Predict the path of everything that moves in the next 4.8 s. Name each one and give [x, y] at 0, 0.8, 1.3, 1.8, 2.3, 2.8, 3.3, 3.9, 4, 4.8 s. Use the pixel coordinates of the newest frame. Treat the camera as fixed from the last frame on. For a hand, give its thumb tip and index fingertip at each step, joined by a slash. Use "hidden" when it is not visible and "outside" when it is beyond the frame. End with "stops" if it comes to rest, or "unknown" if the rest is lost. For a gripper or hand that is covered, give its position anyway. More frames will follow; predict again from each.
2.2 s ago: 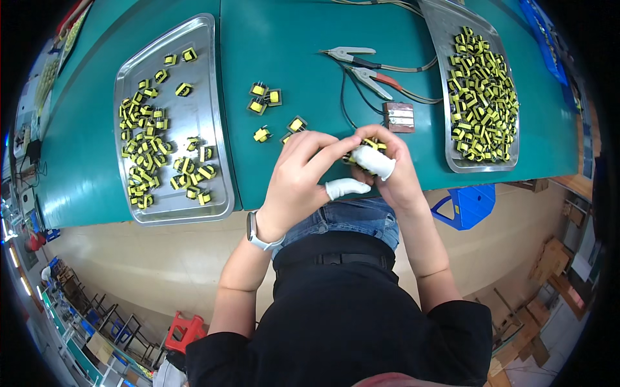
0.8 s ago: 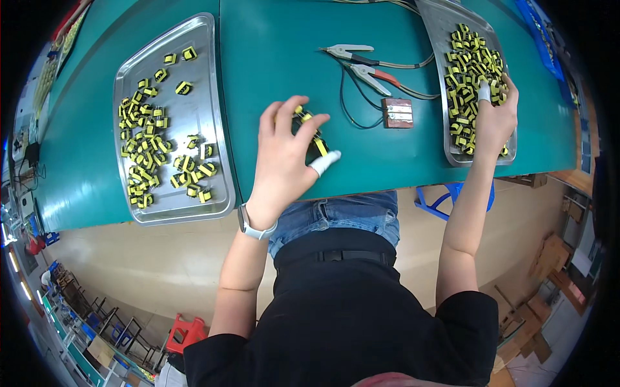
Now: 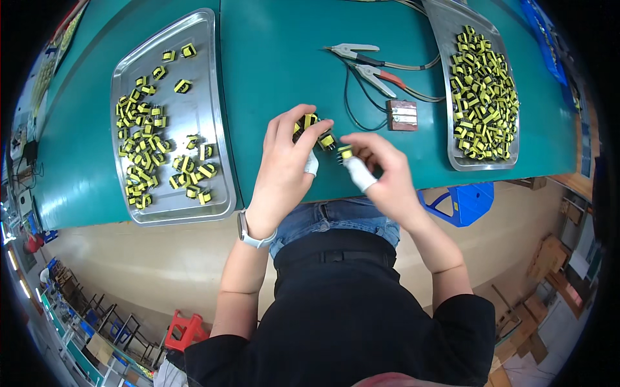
small yellow and black transformer: [345, 153] [419, 117] [418, 117] [418, 117] [404, 138] [431, 131] hidden hidden hidden hidden
small yellow and black transformer: [327, 141] [343, 129] [354, 148] [363, 150] [368, 153] [412, 123] [421, 119] hidden hidden hidden
small yellow and black transformer: hidden hidden [331, 115] [331, 115] [331, 115] [346, 128] [341, 129] [374, 148] [393, 137] hidden
handful of yellow and black transformers: hidden hidden hidden hidden hidden hidden hidden [393, 149] [395, 149] [411, 148]
left hand: [305, 153]/[329, 124] [320, 158]/[350, 146] [349, 161]/[358, 139] [363, 161]/[364, 139] [368, 165]/[370, 142] [342, 147]/[354, 119] [331, 140]/[341, 120] [359, 164]/[366, 136] [342, 160]/[357, 133] [361, 165]/[358, 138]
right hand: [349, 165]/[347, 143] [425, 123]/[420, 110] [427, 133]/[420, 115] [427, 137]/[417, 113] [416, 149]/[393, 121] [408, 136]/[406, 116] [424, 125]/[418, 112] [383, 145]/[380, 138] [398, 131]/[396, 126] [422, 128]/[397, 131]

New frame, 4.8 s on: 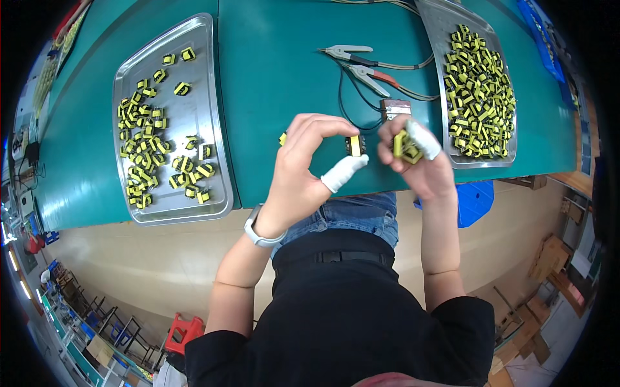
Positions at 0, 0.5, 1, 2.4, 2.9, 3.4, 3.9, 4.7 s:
small yellow and black transformer: [356, 145] [384, 133] [410, 115] hidden hidden hidden hidden hidden
small yellow and black transformer: hidden hidden [319, 129] [315, 130] [357, 146] [408, 116] [411, 123] hidden
small yellow and black transformer: hidden hidden hidden hidden hidden [296, 153] [312, 148] [361, 148]
handful of yellow and black transformers: [406, 146] [414, 139] [425, 127] [427, 126] [376, 163] [430, 130] [423, 142] [386, 153]
left hand: [356, 163]/[353, 135] [343, 151]/[347, 126] [319, 137]/[324, 114] [319, 139]/[316, 118] [348, 158]/[351, 137] [286, 169]/[305, 134] [314, 157]/[314, 136] [344, 176]/[337, 149]
right hand: [416, 125]/[392, 130] [393, 140]/[384, 122] [412, 126]/[410, 107] [421, 111]/[415, 107] [385, 138]/[365, 140] [403, 125]/[403, 109] [419, 128]/[404, 108] [369, 156]/[372, 140]

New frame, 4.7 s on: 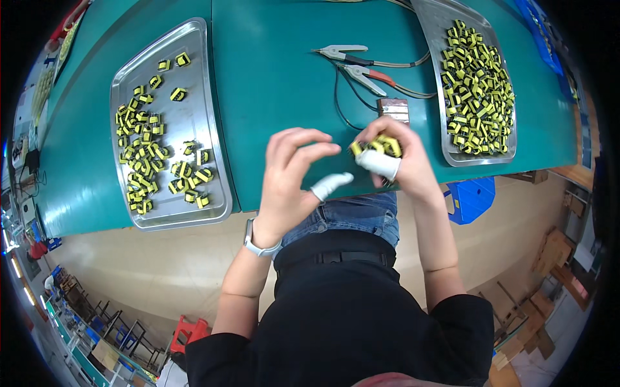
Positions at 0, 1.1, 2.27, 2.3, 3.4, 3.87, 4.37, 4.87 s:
small yellow and black transformer: [357, 149] [403, 122] hidden hidden hidden hidden hidden hidden
small yellow and black transformer: hidden [300, 151] [316, 166] [316, 166] [411, 111] [424, 110] hidden hidden
handful of yellow and black transformers: [383, 153] [413, 141] [342, 164] [342, 164] [429, 128] [442, 125] [482, 44] [458, 36]
left hand: [341, 177]/[333, 150] [312, 159]/[301, 136] [339, 171]/[315, 141] [339, 172]/[316, 142] [339, 160]/[322, 135] [334, 154]/[322, 135] [332, 147]/[324, 133] [185, 190]/[168, 181]
right hand: [366, 156]/[369, 140] [417, 119]/[387, 105] [329, 157]/[331, 146] [329, 158]/[330, 147] [415, 109]/[428, 110] [430, 106]/[442, 106] [468, 40]/[475, 30] [455, 35]/[463, 19]

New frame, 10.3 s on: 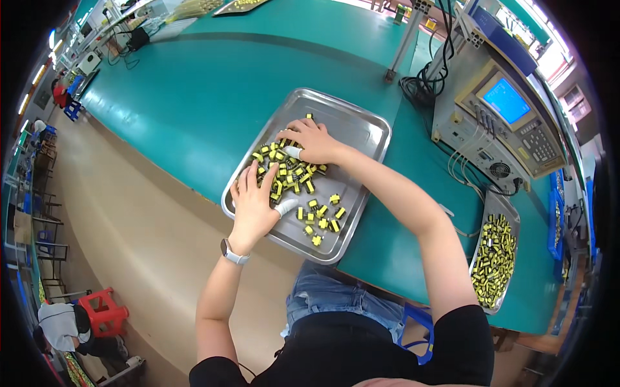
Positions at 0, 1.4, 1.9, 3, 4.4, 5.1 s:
small batch of yellow and black transformers: [298, 143] [344, 163] [359, 160] [399, 178] stops
pile of yellow and black transformers: [291, 174] [316, 202] [316, 201] [318, 206] [314, 198] [335, 209]
left hand: [292, 201]/[272, 165] [320, 223]/[299, 186] [321, 222]/[298, 185] [316, 219]/[298, 185] [332, 237]/[310, 202] [324, 226]/[327, 194]
right hand: [293, 153]/[277, 140] [355, 182]/[333, 160] [363, 178]/[347, 156] [340, 238]/[324, 191] [338, 197]/[312, 177] [349, 205]/[331, 184]

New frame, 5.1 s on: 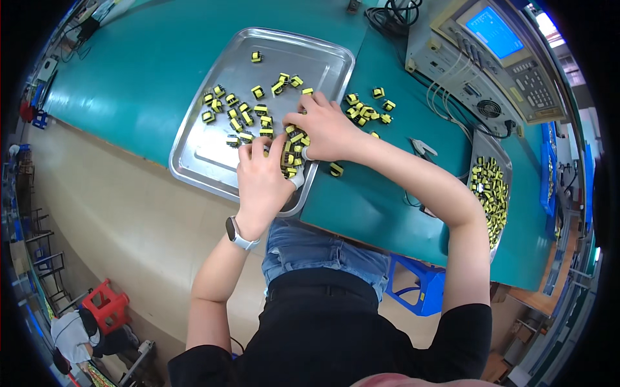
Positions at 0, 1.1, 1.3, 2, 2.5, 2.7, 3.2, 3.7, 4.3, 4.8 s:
small batch of yellow and black transformers: [368, 108] [368, 108] [362, 111] [352, 140] hidden hidden hidden hidden hidden hidden
pile of yellow and black transformers: [294, 150] [363, 143] [359, 152] [359, 168] [365, 184] [366, 184] [376, 181] stops
small yellow and black transformer: hidden hidden hidden hidden hidden hidden [382, 147] [411, 144] [439, 212] [436, 208]
small yellow and black transformer: hidden hidden hidden hidden hidden hidden [385, 214] [385, 214] [385, 214] [395, 233]
left hand: [285, 170]/[284, 134] [351, 180]/[360, 156] [360, 195]/[366, 171] [368, 204]/[352, 160] [371, 221]/[369, 168] [370, 224]/[372, 168] [378, 219]/[377, 156] [354, 160]/[365, 138] [342, 137]/[360, 127] [389, 240]/[403, 237]
right hand: [313, 145]/[289, 123] [382, 130]/[381, 104] [373, 99]/[377, 79] [343, 145]/[334, 128] [365, 180]/[352, 158] [369, 179]/[357, 159] [390, 154]/[378, 136] [408, 150]/[410, 137] [436, 216]/[442, 203] [437, 221]/[440, 203]

